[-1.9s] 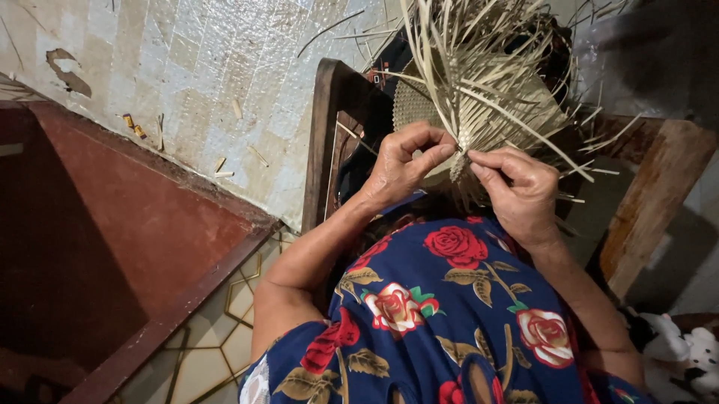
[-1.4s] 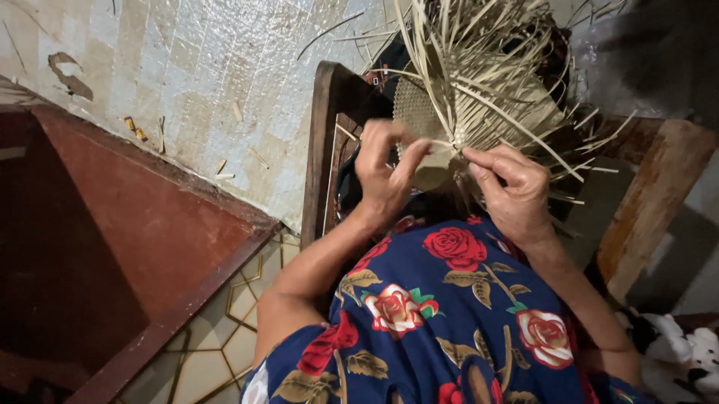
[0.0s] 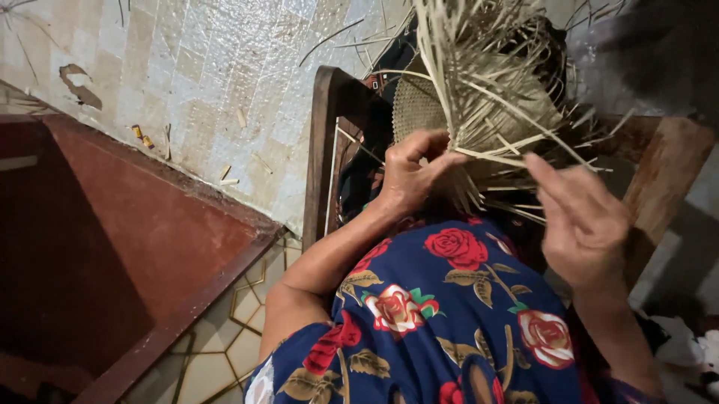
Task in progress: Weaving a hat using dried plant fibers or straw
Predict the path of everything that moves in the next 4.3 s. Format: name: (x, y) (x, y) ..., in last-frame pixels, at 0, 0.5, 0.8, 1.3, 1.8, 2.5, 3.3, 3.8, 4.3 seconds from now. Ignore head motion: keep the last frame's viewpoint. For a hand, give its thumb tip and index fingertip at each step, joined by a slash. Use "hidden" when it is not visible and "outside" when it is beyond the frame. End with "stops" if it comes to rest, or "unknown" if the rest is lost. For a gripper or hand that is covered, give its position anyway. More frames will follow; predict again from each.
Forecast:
left hand: (463, 157)/(452, 141) (433, 136)/(433, 151) (438, 138)/(439, 153) (446, 143)/(445, 157) (449, 144)/(438, 162) (438, 152)/(427, 144) (453, 162)/(446, 152) stops
right hand: (540, 185)/(537, 162) (477, 166)/(459, 148) (471, 166)/(451, 149) (472, 171)/(449, 154) (467, 173)/(457, 157) (465, 169)/(461, 161) stops

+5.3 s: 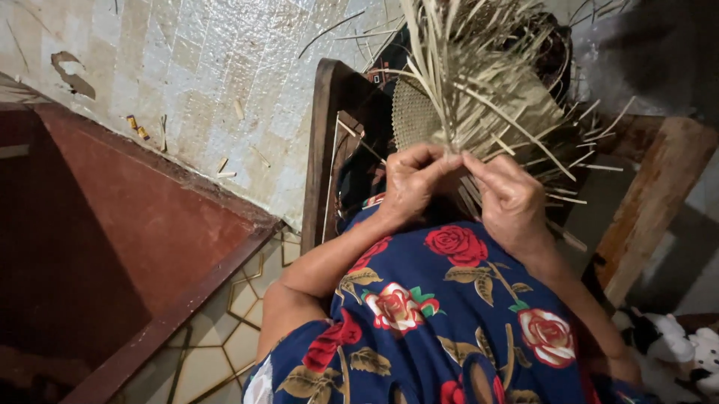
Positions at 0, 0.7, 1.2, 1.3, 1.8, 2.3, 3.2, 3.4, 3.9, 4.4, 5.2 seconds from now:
left hand: (459, 156)/(451, 159) (452, 142)/(440, 158) (439, 121)/(439, 138) (439, 118)/(437, 138) (442, 122)/(444, 139) (445, 127)/(442, 142) (450, 138)/(442, 154) (454, 133)/(443, 153) (457, 140)/(446, 156) (460, 143)/(456, 156) (455, 162)/(451, 151)
right hand: (480, 174)/(465, 155) (551, 204)/(553, 186) (480, 162)/(465, 144) (479, 166)/(463, 147) (479, 161)/(463, 145) (472, 161)/(455, 144) (466, 162)/(455, 147) (468, 166)/(457, 154) (470, 165)/(464, 154) (471, 159)/(466, 151) (475, 163)/(468, 159)

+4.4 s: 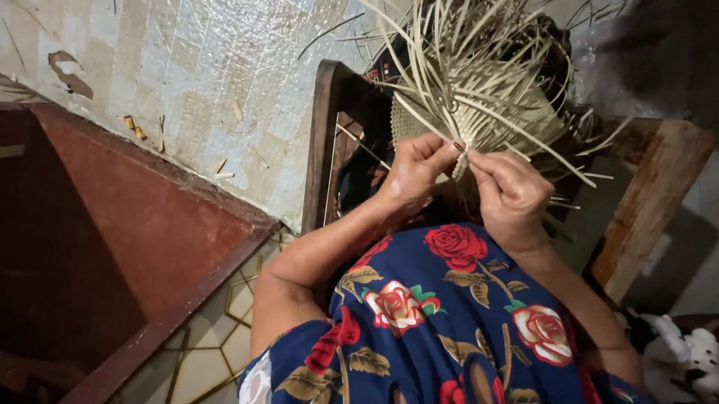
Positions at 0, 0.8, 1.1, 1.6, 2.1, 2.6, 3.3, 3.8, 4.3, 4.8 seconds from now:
left hand: (460, 145)/(455, 157) (455, 163)/(452, 153) (450, 154)/(447, 148) (433, 149)/(440, 135) (447, 168)/(455, 162) (453, 155)/(459, 137) (450, 160)/(446, 154) (448, 154)/(444, 148) (451, 155)/(446, 148) (455, 156)/(449, 148)

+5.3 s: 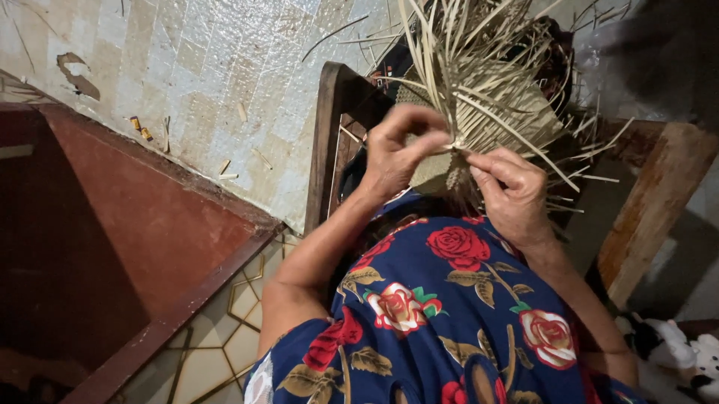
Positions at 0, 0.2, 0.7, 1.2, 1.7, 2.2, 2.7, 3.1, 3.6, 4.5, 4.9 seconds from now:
left hand: (454, 138)/(444, 121) (455, 161)/(446, 163) (455, 147)/(448, 149) (461, 148)/(449, 154) (447, 137)/(446, 163) (448, 140)/(448, 157) (453, 149)/(450, 163) (457, 148)/(450, 167) (464, 153)/(454, 172) (467, 148)/(457, 167) (460, 160)/(458, 154)
right hand: (471, 164)/(462, 157) (469, 163)/(462, 153) (485, 180)/(462, 157) (533, 209)/(526, 179) (494, 173)/(480, 154) (480, 173)/(461, 155) (476, 177)/(459, 160) (478, 178)/(464, 163) (479, 181)/(470, 169) (477, 172)/(473, 165) (479, 172)/(475, 165)

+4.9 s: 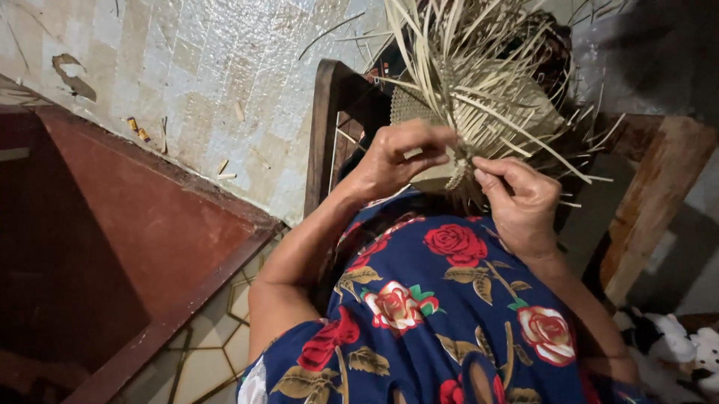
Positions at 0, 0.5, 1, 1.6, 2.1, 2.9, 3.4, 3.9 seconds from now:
left hand: (457, 156)/(455, 149) (467, 154)/(467, 149) (436, 160)/(447, 138) (456, 168)/(464, 167) (457, 162)/(454, 154) (460, 160)/(455, 151) (455, 174)/(443, 166) (457, 149)/(431, 167)
right hand: (477, 168)/(472, 161) (477, 169)/(473, 166) (474, 174)/(475, 174) (475, 172)/(473, 169) (473, 167)/(468, 164) (467, 169)/(462, 164) (468, 162)/(464, 152) (486, 180)/(469, 163)

